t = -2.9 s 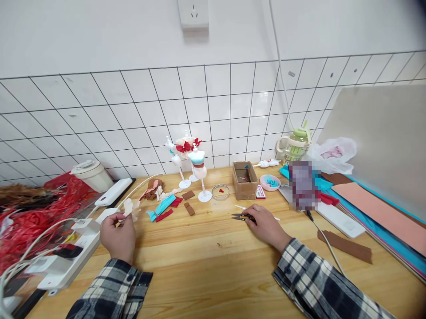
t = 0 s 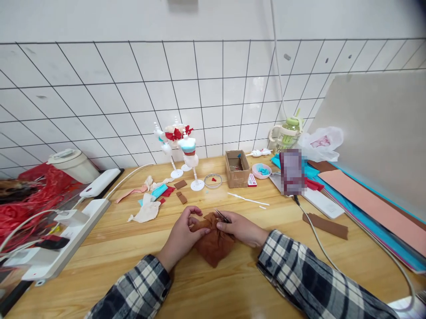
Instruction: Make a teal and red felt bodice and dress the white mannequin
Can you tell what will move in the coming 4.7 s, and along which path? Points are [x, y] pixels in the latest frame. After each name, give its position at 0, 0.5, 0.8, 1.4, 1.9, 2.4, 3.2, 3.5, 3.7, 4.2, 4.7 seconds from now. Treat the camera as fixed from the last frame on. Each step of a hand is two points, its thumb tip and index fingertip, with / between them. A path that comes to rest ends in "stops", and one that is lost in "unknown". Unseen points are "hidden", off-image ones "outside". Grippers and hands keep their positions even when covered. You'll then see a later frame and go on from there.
black thread snips: [223, 218] [232, 207] [242, 199] [241, 198] [240, 195] [223, 238] [225, 219] [230, 211] stops
large brown fabric piece: [214, 241] [207, 228] [204, 223] [203, 218] [207, 218] [200, 211] [200, 240] [204, 245] [206, 245] [208, 252] [207, 250]
left hand: [209, 230]/[201, 215] [191, 215]/[190, 217] [181, 214]/[179, 216] [204, 232]/[208, 214] [201, 234]/[200, 211] [203, 232]/[192, 208] [191, 231]/[185, 228] [196, 244]/[191, 246] [197, 224]/[194, 219] [207, 226]/[199, 210] [207, 227]/[210, 215]
right hand: [216, 227]/[210, 221] [231, 215]/[233, 214] [235, 204]/[238, 205] [239, 200]/[234, 191] [244, 197]/[237, 188] [219, 228]/[216, 240] [224, 228]/[225, 223] [227, 216]/[234, 213] [228, 216]/[232, 217] [223, 214]/[227, 215] [222, 211]/[220, 212]

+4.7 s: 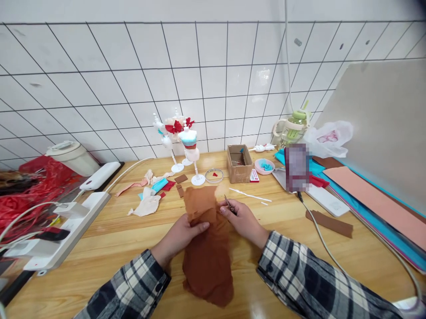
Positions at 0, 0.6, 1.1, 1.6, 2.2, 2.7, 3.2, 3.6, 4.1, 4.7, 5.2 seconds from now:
black thread snips: [230, 206] [223, 216] [228, 208] [227, 200] [224, 220] [222, 221] stops
large brown fabric piece: [207, 245] [201, 239] [201, 240] [203, 247] [204, 236] stops
left hand: [207, 222]/[210, 210] [207, 227]/[207, 212] [212, 226]/[210, 208] [210, 219]/[212, 205] [209, 223]/[205, 201] [209, 221]/[207, 203] [210, 223]/[209, 206] [211, 224]/[210, 208] [212, 226]/[211, 209] [211, 225]/[210, 208] [210, 223]/[208, 205]
right hand: [223, 206]/[220, 207] [225, 207]/[226, 229] [221, 208]/[223, 221] [222, 203]/[222, 207] [222, 207]/[224, 228] stops

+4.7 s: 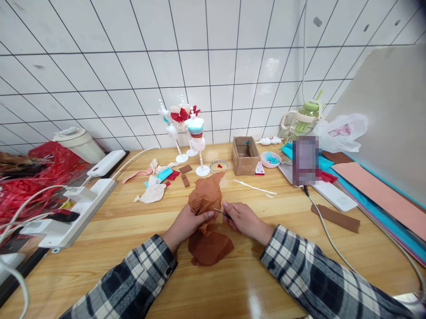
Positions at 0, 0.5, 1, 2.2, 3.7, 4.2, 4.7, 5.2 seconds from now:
large brown fabric piece: [208, 224] [208, 224] [208, 225] [210, 228] [210, 232] [211, 233] [210, 234] [210, 238]
left hand: [216, 213]/[214, 197] [215, 211]/[212, 195] [215, 212]/[212, 195] [219, 219]/[218, 203] [215, 218]/[215, 204] [218, 220]/[217, 206] [218, 222]/[219, 207] [219, 227]/[220, 210]
right hand: [223, 201]/[227, 222] [223, 202]/[228, 220] [224, 201]/[229, 223] [221, 203]/[228, 222] [222, 206]/[231, 221] [221, 207]/[229, 222] [220, 207]/[229, 221] [219, 209]/[228, 222]

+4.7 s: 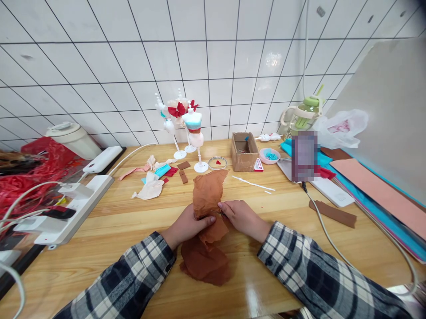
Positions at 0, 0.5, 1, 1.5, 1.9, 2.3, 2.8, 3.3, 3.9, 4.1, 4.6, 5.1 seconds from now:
large brown fabric piece: [208, 230] [208, 234] [206, 237] [206, 245] [206, 245] [205, 243] [206, 245] [206, 244] [207, 244] [207, 245] [209, 247] [209, 248]
left hand: [216, 218]/[217, 203] [217, 223]/[218, 207] [207, 206]/[208, 191] [211, 212]/[206, 188] [211, 211]/[204, 185] [210, 208]/[200, 182] [211, 209]/[202, 183] [211, 211]/[204, 184] [211, 211]/[205, 186] [213, 213]/[206, 187] [212, 213]/[207, 187] [214, 213]/[208, 189]
right hand: [218, 204]/[227, 217] [217, 206]/[226, 219] [222, 198]/[227, 214] [220, 201]/[228, 218] [219, 202]/[225, 219] [225, 197]/[231, 216] [222, 199]/[229, 219] [221, 201]/[229, 218] stops

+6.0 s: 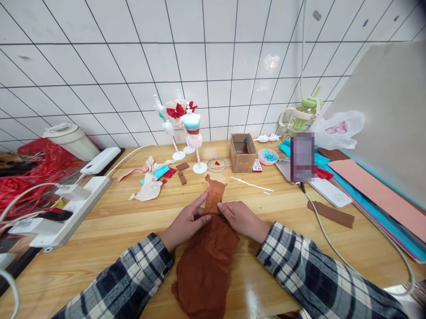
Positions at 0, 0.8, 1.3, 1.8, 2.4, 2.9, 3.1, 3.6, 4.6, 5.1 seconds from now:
black thread snips: [217, 213] [222, 206] [226, 202] [218, 217] [226, 188] [226, 193] [224, 203] [233, 190] [222, 195] [216, 204]
large brown fabric piece: [206, 252] [206, 254] [203, 258] [150, 198] [154, 201] stops
small brown fabric piece: hidden hidden [213, 192] [203, 203] [211, 208] [214, 214] [214, 225] [214, 223] [208, 226] [208, 223]
left hand: [212, 216]/[208, 192] [215, 221]/[212, 195] [207, 210]/[202, 188] [138, 178]/[137, 169] [204, 214]/[213, 199] [211, 218]/[215, 203] [216, 209]/[208, 182] [214, 217]/[218, 211] [213, 204]/[212, 203] [210, 202]/[211, 201]
right hand: [218, 204]/[223, 220] [216, 207]/[220, 221] [226, 195]/[230, 212] [227, 219]/[215, 217] [223, 194]/[229, 190] [224, 198]/[226, 197] [219, 207]/[220, 205] [224, 194]/[224, 193] [220, 199]/[220, 203] [216, 206]/[219, 215]

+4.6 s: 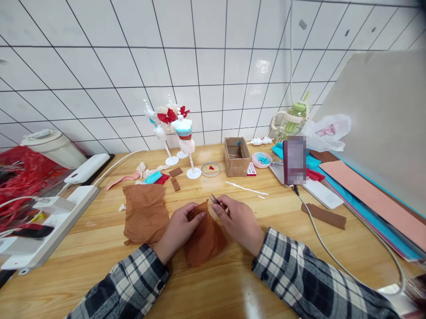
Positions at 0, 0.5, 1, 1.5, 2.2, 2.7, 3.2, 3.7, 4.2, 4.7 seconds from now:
black thread snips: [217, 202] [210, 212] [208, 213] [207, 213] [206, 212] [206, 213] [206, 212] hidden hidden hidden
right hand: [214, 207]/[215, 210] [210, 214]/[214, 223] [209, 214]/[212, 225] [208, 215]/[211, 224] [208, 215]/[211, 225] [208, 215]/[211, 227] [209, 214]/[210, 227] [208, 214]/[209, 225] stops

